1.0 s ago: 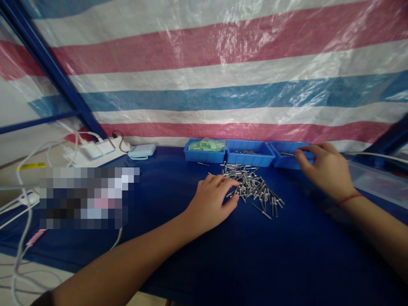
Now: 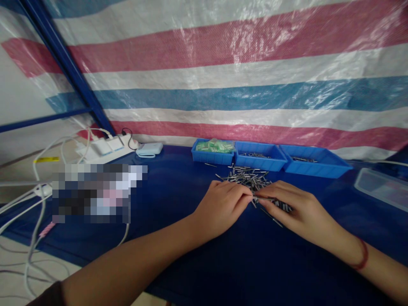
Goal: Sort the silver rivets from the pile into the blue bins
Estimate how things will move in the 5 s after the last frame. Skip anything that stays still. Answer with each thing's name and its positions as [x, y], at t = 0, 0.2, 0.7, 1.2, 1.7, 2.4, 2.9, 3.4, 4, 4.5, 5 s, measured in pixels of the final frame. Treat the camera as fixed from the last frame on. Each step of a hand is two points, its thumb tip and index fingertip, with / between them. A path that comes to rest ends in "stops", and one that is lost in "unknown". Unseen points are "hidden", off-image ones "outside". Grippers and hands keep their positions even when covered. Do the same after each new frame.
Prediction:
silver rivet: [254, 197] [256, 197] [260, 201] [258, 201] [257, 202] [256, 201] [253, 200] [281, 161] hidden hidden hidden
left hand: [251, 198]/[251, 199] [252, 198]/[253, 200] [261, 208]/[260, 205] [258, 210]/[258, 209] [258, 212]/[257, 212] [258, 210]/[257, 210] [255, 204]/[253, 203] [254, 200]/[251, 187] [250, 207]/[256, 201] [248, 207]/[254, 204] [249, 208]/[249, 208]
right hand: [263, 204]/[255, 199] [264, 205]/[256, 200] [263, 203]/[258, 201] [262, 204]/[257, 202] [261, 205]/[255, 203] [260, 205]/[256, 202] [263, 202]/[256, 199] [285, 171]/[280, 174] [294, 162]/[286, 174] [268, 192]/[274, 206] [264, 195]/[276, 211]

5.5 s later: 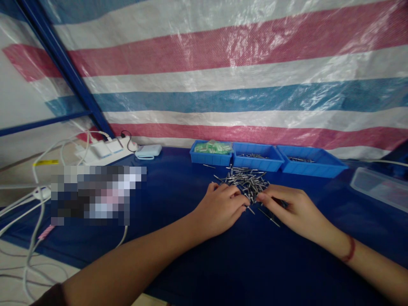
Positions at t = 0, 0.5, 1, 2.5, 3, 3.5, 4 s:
silver rivet: [251, 209] [250, 208] [249, 206] [253, 200] [252, 200] [247, 196] [297, 150]
left hand: [245, 207]/[249, 206] [242, 203]/[244, 203] [240, 198]/[236, 201] [254, 206]/[255, 207] [254, 207]/[252, 206] [249, 199]/[245, 198] [244, 195]/[244, 191]
right hand: [259, 197]/[272, 213] [258, 197]/[272, 213] [258, 198]/[268, 211] [256, 201]/[252, 200] [257, 203]/[251, 202] [257, 200]/[253, 200] [302, 156]/[300, 166]

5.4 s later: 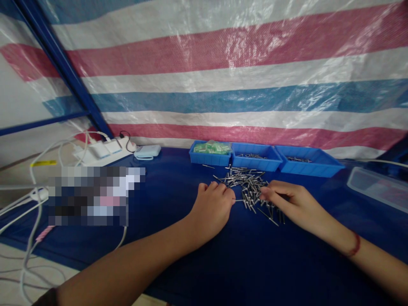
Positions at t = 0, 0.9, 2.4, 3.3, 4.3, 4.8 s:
silver rivet: [240, 201] [253, 200] [253, 200] [293, 150] hidden hidden
left hand: [233, 199]/[232, 202] [249, 201]/[251, 202] [254, 206]/[254, 211] [248, 197]/[247, 190] [240, 203]/[241, 203] [245, 196]/[252, 196]
right hand: [261, 191]/[265, 205] [257, 202]/[251, 199] [257, 203]/[252, 201] [298, 157]/[291, 166] [258, 203]/[264, 215] [256, 200]/[252, 199]

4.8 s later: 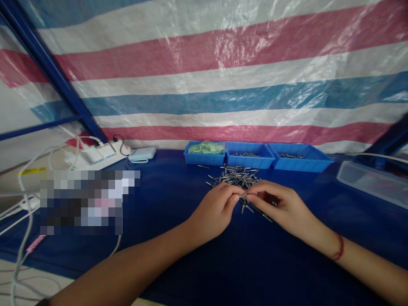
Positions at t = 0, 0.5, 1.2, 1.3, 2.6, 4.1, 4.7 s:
silver rivet: [243, 196] [245, 195] [246, 187] [267, 157] hidden hidden hidden
silver rivet: hidden hidden hidden hidden [245, 195] [286, 149] hidden
left hand: [238, 195]/[245, 195] [245, 202]/[248, 199] [242, 196]/[241, 188] [243, 197]/[243, 187] [238, 196]/[244, 196] [239, 196]/[240, 183] [243, 207]/[247, 208]
right hand: [248, 198]/[245, 198] [250, 196]/[247, 195] [255, 189]/[251, 193] [273, 166]/[269, 170] [250, 198]/[245, 195] [285, 156]/[282, 163] [270, 167]/[264, 181]

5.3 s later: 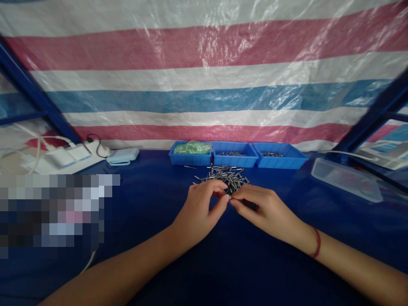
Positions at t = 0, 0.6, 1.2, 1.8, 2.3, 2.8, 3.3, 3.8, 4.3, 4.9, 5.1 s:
silver rivet: [248, 213] [248, 213] [248, 213] [248, 213] [248, 213] [252, 224] [256, 224] [249, 225] [236, 200] [227, 193] [230, 194]
left hand: [225, 196]/[226, 189] [224, 193]/[225, 196] [222, 193]/[225, 194] [223, 199]/[227, 194] [237, 221]/[243, 212] [239, 223]/[244, 222] [242, 229]/[248, 228] [237, 229]/[237, 230] [227, 205]/[230, 208] [226, 197]/[226, 189] [227, 195]/[228, 194]
right hand: [233, 202]/[231, 209] [232, 204]/[227, 207] [239, 193]/[236, 193] [281, 146]/[275, 158] [255, 164]/[253, 176] [244, 178]/[242, 185] [242, 183]/[241, 189] [241, 185]/[239, 190] [237, 195]/[234, 195] [234, 196]/[235, 207] [234, 196]/[234, 208]

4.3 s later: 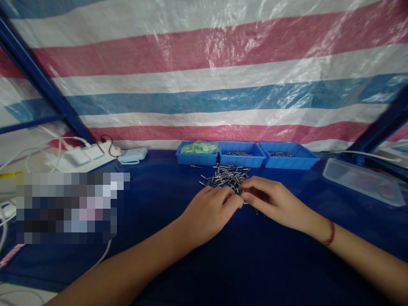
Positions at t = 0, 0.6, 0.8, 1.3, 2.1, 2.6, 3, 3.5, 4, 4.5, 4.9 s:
silver rivet: [243, 199] [234, 192] [237, 193] [237, 194] [251, 168] hidden hidden hidden hidden hidden hidden
left hand: [233, 204]/[237, 207] [233, 196]/[233, 188] [233, 194]/[235, 193] [234, 195]/[236, 194] [232, 196]/[236, 184] [229, 204]/[229, 201] [230, 204]/[229, 202] [230, 204]/[226, 205] stops
right hand: [243, 195]/[240, 195] [241, 195]/[242, 206] [240, 195]/[241, 207] [240, 196]/[239, 206] [262, 168]/[262, 174] [271, 162]/[271, 156] [252, 181]/[250, 174] [250, 183]/[247, 176] [248, 186]/[244, 180] [246, 188]/[243, 183] [246, 189]/[242, 183]

